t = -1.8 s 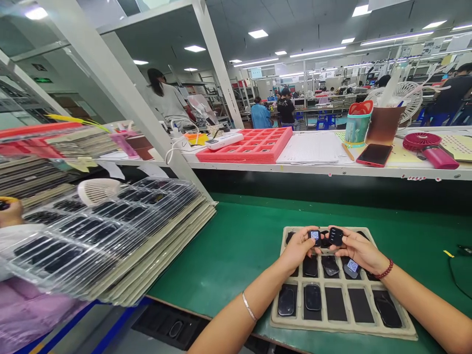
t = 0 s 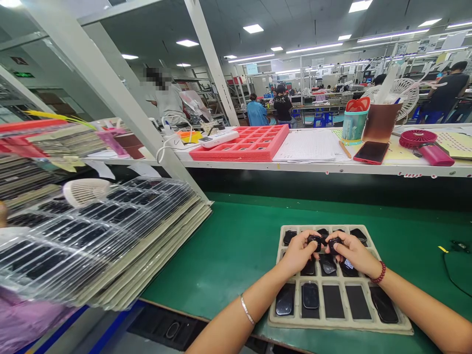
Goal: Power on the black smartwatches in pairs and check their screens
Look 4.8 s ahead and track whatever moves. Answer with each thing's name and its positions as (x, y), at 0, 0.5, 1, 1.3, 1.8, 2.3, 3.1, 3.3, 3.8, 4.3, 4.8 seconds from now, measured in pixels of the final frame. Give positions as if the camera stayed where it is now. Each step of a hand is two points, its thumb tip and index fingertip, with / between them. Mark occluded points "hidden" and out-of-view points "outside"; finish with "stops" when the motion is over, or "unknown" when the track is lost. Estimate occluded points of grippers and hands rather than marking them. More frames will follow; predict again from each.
right hand: (331, 244)/(327, 242) (333, 247)/(325, 236) (332, 250)/(323, 237) (333, 242)/(324, 239) (333, 246)/(326, 232) (333, 243)/(326, 239) (332, 245)/(325, 240) (332, 245)/(325, 241) (332, 249)/(324, 237) stops

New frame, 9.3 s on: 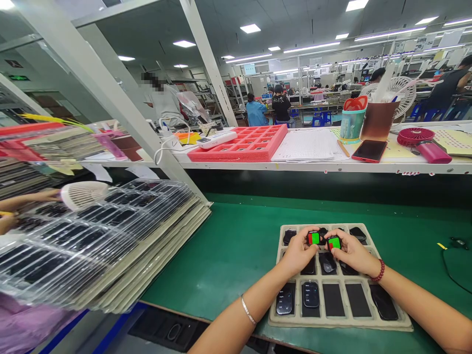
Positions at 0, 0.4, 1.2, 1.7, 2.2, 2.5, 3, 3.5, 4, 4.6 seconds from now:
black smartwatch: (314, 238) (317, 240) (317, 239) (313, 238) (312, 237) (306, 223) (311, 231) (317, 239) stops
black smartwatch: (333, 243) (336, 242) (333, 240) (332, 241) (332, 238) (340, 224) (339, 229) (337, 239) stops
left hand: (317, 248)/(319, 231) (320, 245)/(322, 230) (319, 247)/(323, 231) (317, 247)/(320, 233) (319, 248)/(317, 226) (303, 222)/(315, 223) (317, 240)/(315, 224) (320, 247)/(322, 231) stops
right hand: (332, 251)/(325, 239) (333, 247)/(328, 240) (336, 249)/(326, 236) (334, 249)/(324, 235) (333, 249)/(324, 228) (345, 224)/(332, 223) (341, 234)/(334, 224) (331, 246)/(329, 236) stops

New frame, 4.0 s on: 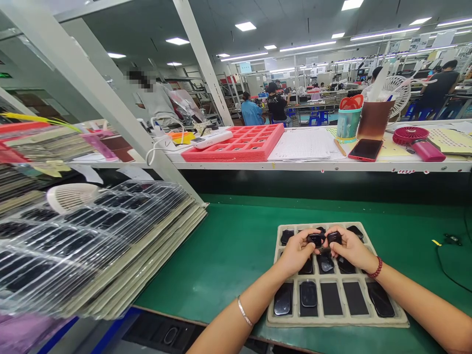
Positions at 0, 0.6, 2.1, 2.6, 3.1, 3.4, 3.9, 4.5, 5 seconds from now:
black smartwatch: (314, 240) (314, 241) hidden (313, 270) (312, 264) (314, 265) (312, 254) (310, 241) (311, 236)
black smartwatch: (334, 239) (333, 239) (334, 234) outside outside (345, 269) (346, 254) (347, 237) (333, 234)
left hand: (317, 247)/(321, 232) (318, 247)/(321, 234) outside (321, 301)/(320, 261) (321, 269)/(317, 250) (319, 274)/(319, 252) unknown
right hand: (328, 246)/(326, 237) (330, 244)/(325, 236) (339, 228)/(326, 225) outside/(358, 324) (376, 352)/(333, 314) (348, 272)/(333, 254) unknown

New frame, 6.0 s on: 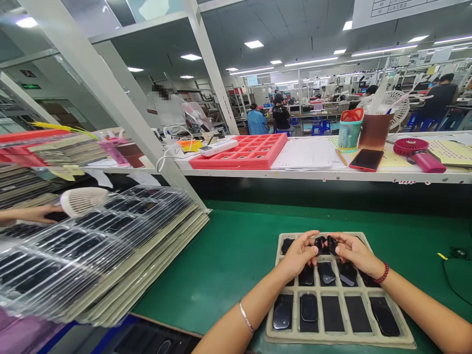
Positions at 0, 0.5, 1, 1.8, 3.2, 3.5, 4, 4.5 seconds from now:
black smartwatch: (319, 244) (320, 244) (320, 244) (317, 265) (333, 312) stops
black smartwatch: (332, 245) (331, 246) (331, 246) (346, 260) (358, 307) stops
black smartwatch: (386, 320) (386, 320) (386, 320) (386, 320) (346, 248) (344, 245) (350, 251) (350, 250)
left hand: (321, 249)/(320, 234) (321, 250)/(320, 237) (321, 250)/(320, 237) (328, 268)/(331, 268) (329, 279)/(338, 278) stops
right hand: (334, 249)/(325, 236) (333, 251)/(325, 238) (332, 252)/(325, 238) (342, 262)/(338, 263) (351, 251)/(340, 238) (349, 247)/(339, 238) (351, 245)/(343, 245) (348, 249)/(342, 244)

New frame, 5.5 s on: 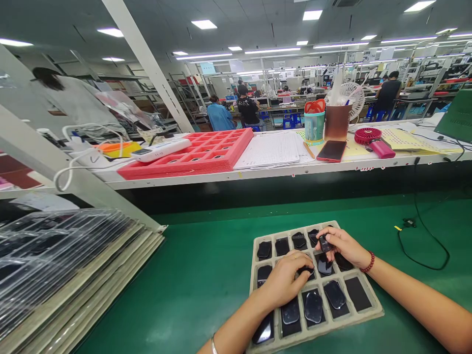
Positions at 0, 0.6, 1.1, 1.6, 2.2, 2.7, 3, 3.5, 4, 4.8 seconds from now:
right hand: (323, 237)/(318, 238) (323, 247)/(318, 238) (322, 249)/(315, 238) (324, 237)/(316, 236) (324, 241)/(315, 234) (323, 243)/(316, 237) (323, 243)/(316, 237) (323, 246)/(314, 234) (323, 245)/(314, 236) (324, 251)/(314, 236)

